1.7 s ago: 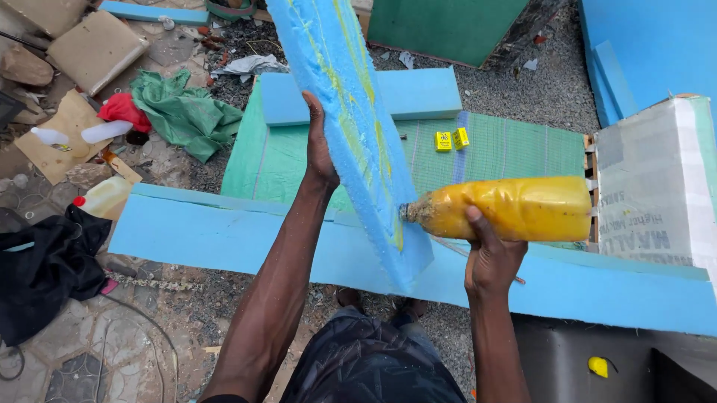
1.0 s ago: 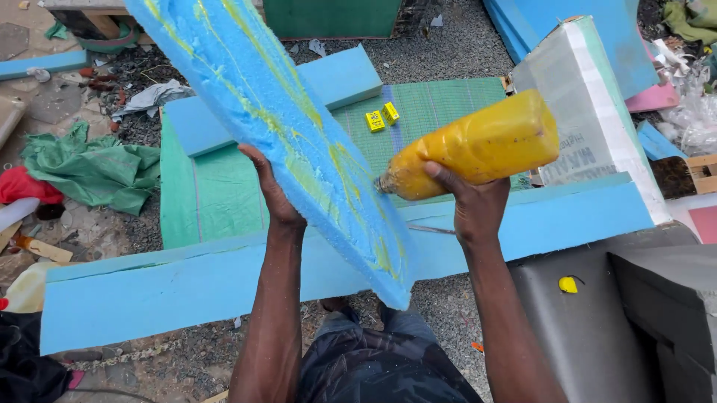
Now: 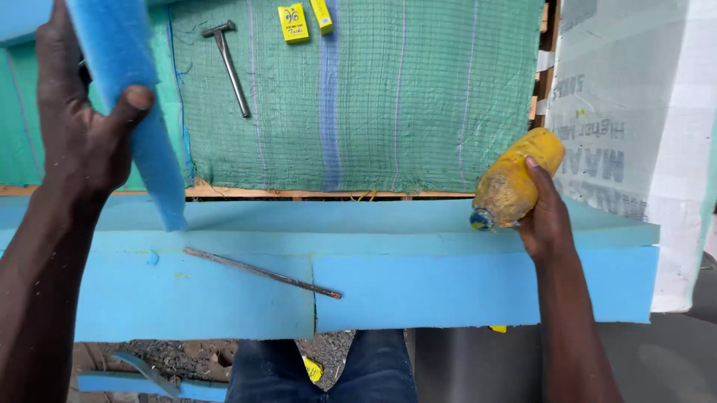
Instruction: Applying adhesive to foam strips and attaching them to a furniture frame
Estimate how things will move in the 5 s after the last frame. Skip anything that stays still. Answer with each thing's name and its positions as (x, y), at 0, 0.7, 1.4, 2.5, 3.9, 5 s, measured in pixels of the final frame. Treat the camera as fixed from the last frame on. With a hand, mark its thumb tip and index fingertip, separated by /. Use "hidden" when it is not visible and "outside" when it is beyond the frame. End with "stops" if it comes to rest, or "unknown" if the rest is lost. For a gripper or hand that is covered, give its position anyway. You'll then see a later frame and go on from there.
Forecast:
yellow glue bottle: (518, 179) (506, 119) (517, 127) stops
narrow blue foam strip: (129, 78) (331, 137) (378, 169) (278, 182) (280, 193) (267, 188)
left hand: (139, 96)/outside (321, 168)/(333, 131) (374, 190)/(382, 170) (269, 195)/(283, 182) (282, 209)/(273, 200) (234, 137)/(231, 133)
right hand: (530, 160)/(518, 158) (497, 126)/(510, 99) (432, 160)/(428, 147) (299, 194)/(294, 189) (315, 194)/(323, 194) (322, 173)/(323, 166)

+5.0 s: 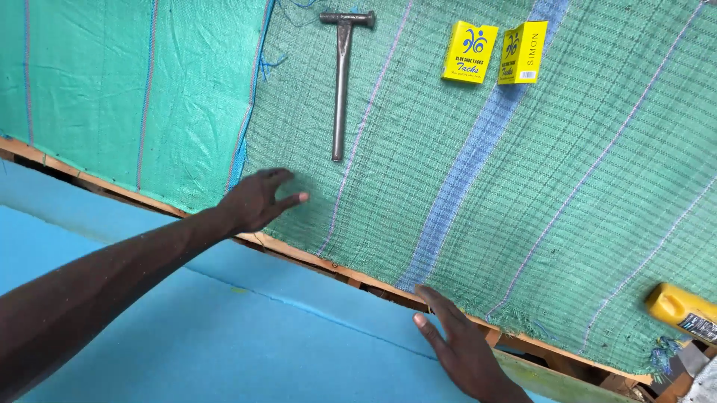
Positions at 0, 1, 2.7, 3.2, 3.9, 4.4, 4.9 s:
left hand: (303, 198)/(295, 174) (306, 22)/(311, 22) unknown
right hand: (419, 319)/(415, 289) (519, 358)/(510, 340) outside unknown

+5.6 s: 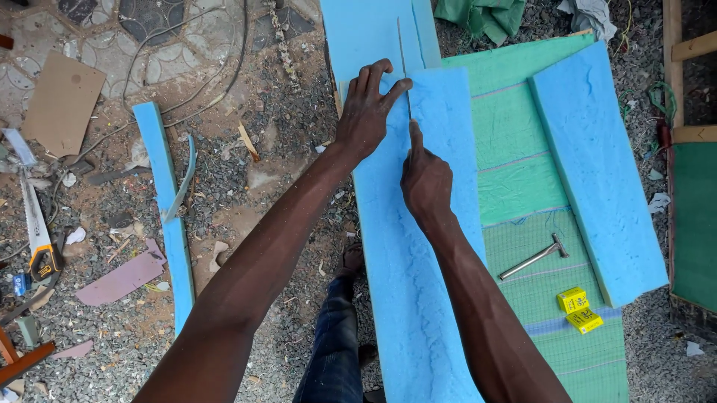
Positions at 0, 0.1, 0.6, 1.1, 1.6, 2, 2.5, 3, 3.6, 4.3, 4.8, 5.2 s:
wide blue foam sheet: (417, 241) (415, 243) (415, 245) (404, 249) (385, 263) (386, 276) (399, 270) (406, 302) (388, 315) (393, 294) (394, 301) (396, 304)
long thin knife: (406, 84) (406, 88) (409, 116) (397, 154) (361, 113) (369, 150) (394, 245) (392, 275) (365, 287) (387, 283) (400, 298) (410, 325)
left hand: (372, 100)/(407, 83) (375, 98)/(409, 84) (385, 94)/(414, 81) (392, 99)/(379, 91) (359, 116)/(371, 112) (355, 119)/(376, 108) (337, 145)/(302, 106) (370, 272)/(323, 260) (336, 296)/(305, 282) (342, 272)/(330, 274) (354, 279)/(338, 288) (346, 269)/(313, 259)
right hand: (410, 155)/(415, 124) (411, 159)/(415, 128) (416, 184)/(417, 155) (409, 215)/(410, 187) (380, 193)/(380, 164) (389, 219)/(386, 191) (407, 299)/(406, 273) (407, 319)/(401, 295) (394, 331)/(381, 310) (397, 313)/(401, 312) (406, 319)/(410, 321) (420, 355)/(420, 355)

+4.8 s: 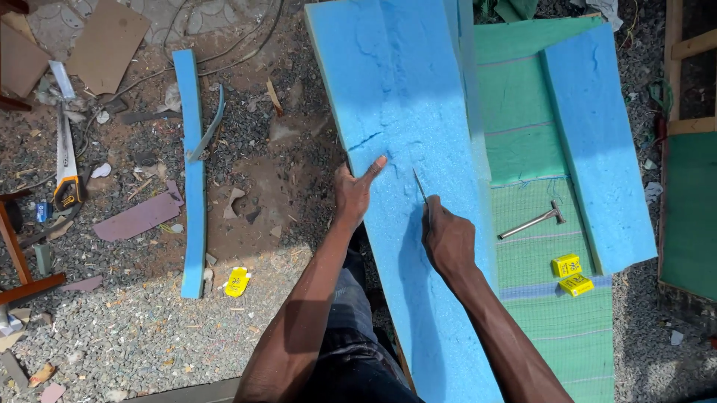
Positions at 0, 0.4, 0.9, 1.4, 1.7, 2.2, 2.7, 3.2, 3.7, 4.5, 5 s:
wide blue foam sheet: (417, 188) (413, 211) (413, 211) (447, 187) (487, 112) (471, 139) (493, 184) (515, 189) (513, 207) (520, 252) (514, 238)
long thin knife: (421, 189) (424, 230) (425, 238) (464, 186) (512, 107) (485, 132) (507, 179) (520, 206) (507, 237) (519, 266) (520, 270)
left hand: (384, 165)/(367, 177) (375, 166)/(341, 169) (373, 173)/(336, 174) (427, 178)/(391, 178) (461, 84)/(424, 90) (446, 137)/(416, 144) (481, 172)/(432, 152) (491, 192)/(466, 182) (495, 199)/(470, 196) (519, 235)/(469, 200) (486, 260)/(459, 234)
right hand: (426, 207)/(428, 212) (431, 258)/(432, 257) (433, 270)/(433, 263) (466, 216)/(464, 217) (506, 143)/(505, 154) (481, 156)/(480, 165) (503, 194)/(500, 197) (518, 226)/(515, 224) (501, 266)/(499, 261) (511, 289)/(508, 283) (514, 292)/(513, 279)

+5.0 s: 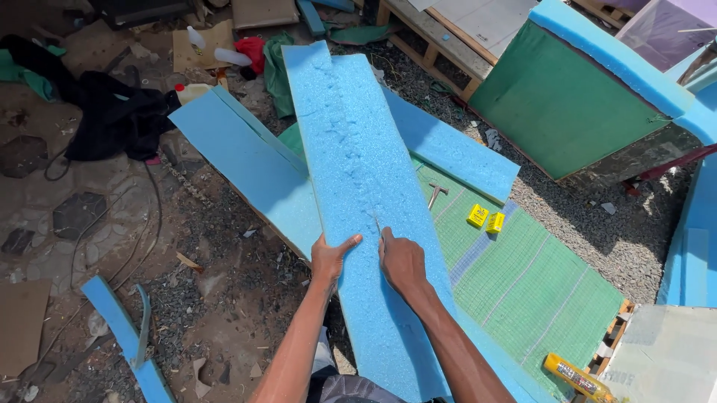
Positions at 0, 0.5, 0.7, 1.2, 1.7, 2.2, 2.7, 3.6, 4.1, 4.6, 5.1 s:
wide blue foam sheet: (367, 213) (372, 210) (373, 208) (381, 207) (381, 211) (386, 215) (388, 212) (404, 226) (410, 234) (401, 238) (416, 253)
long thin knife: (379, 226) (382, 227) (387, 228) (390, 229) (391, 228) (395, 228) (397, 230) (410, 240) (418, 248) (415, 265) (423, 271)
left hand: (358, 237)/(340, 238) (364, 238)/(345, 241) (366, 238)/(347, 245) (367, 239)/(348, 244) (371, 238)/(346, 240) (375, 239)/(356, 243) (385, 238)/(363, 242) (402, 251)/(380, 252) (407, 260)/(384, 254) (399, 274)/(376, 266) (409, 279)/(385, 271)
right hand: (384, 241)/(385, 236) (388, 243)/(389, 240) (392, 244)/(394, 242) (396, 243)/(398, 244) (397, 243)/(400, 245) (400, 244)/(401, 241) (401, 246)/(402, 239) (414, 258)/(414, 249) (421, 266)/(421, 257) (422, 278)/(421, 269) (428, 286)/(427, 278)

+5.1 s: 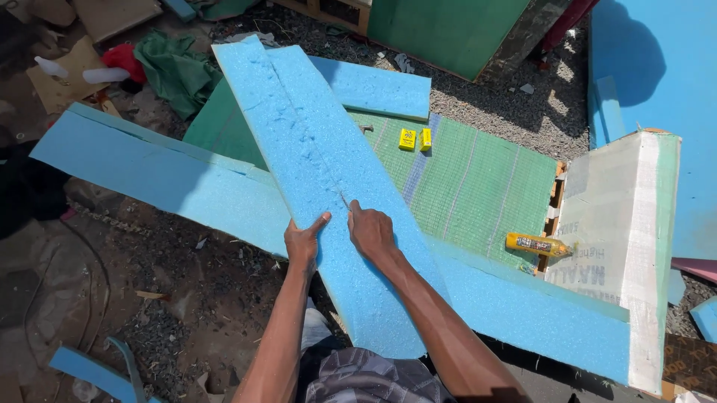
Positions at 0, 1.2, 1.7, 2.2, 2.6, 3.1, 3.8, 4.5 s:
wide blue foam sheet: (332, 188) (295, 198) (286, 197) (290, 195) (290, 188) (284, 181) (306, 189) (305, 188)
long thin knife: (345, 201) (302, 202) (292, 195) (294, 194) (299, 191) (300, 185) (315, 187) (312, 188)
left hand: (331, 214)/(313, 217) (288, 214)/(265, 232) (277, 209)/(255, 225) (283, 210)/(262, 220) (285, 203)/(260, 219) (285, 199)/(269, 207) (300, 198)/(272, 211) (299, 203)/(285, 213)
right hand: (352, 214)/(353, 207) (310, 211)/(317, 215) (301, 204)/(309, 207) (303, 205)/(309, 204) (309, 201)/(311, 199) (309, 198)/(312, 196) (324, 199)/(326, 195) (321, 200)/(324, 198)

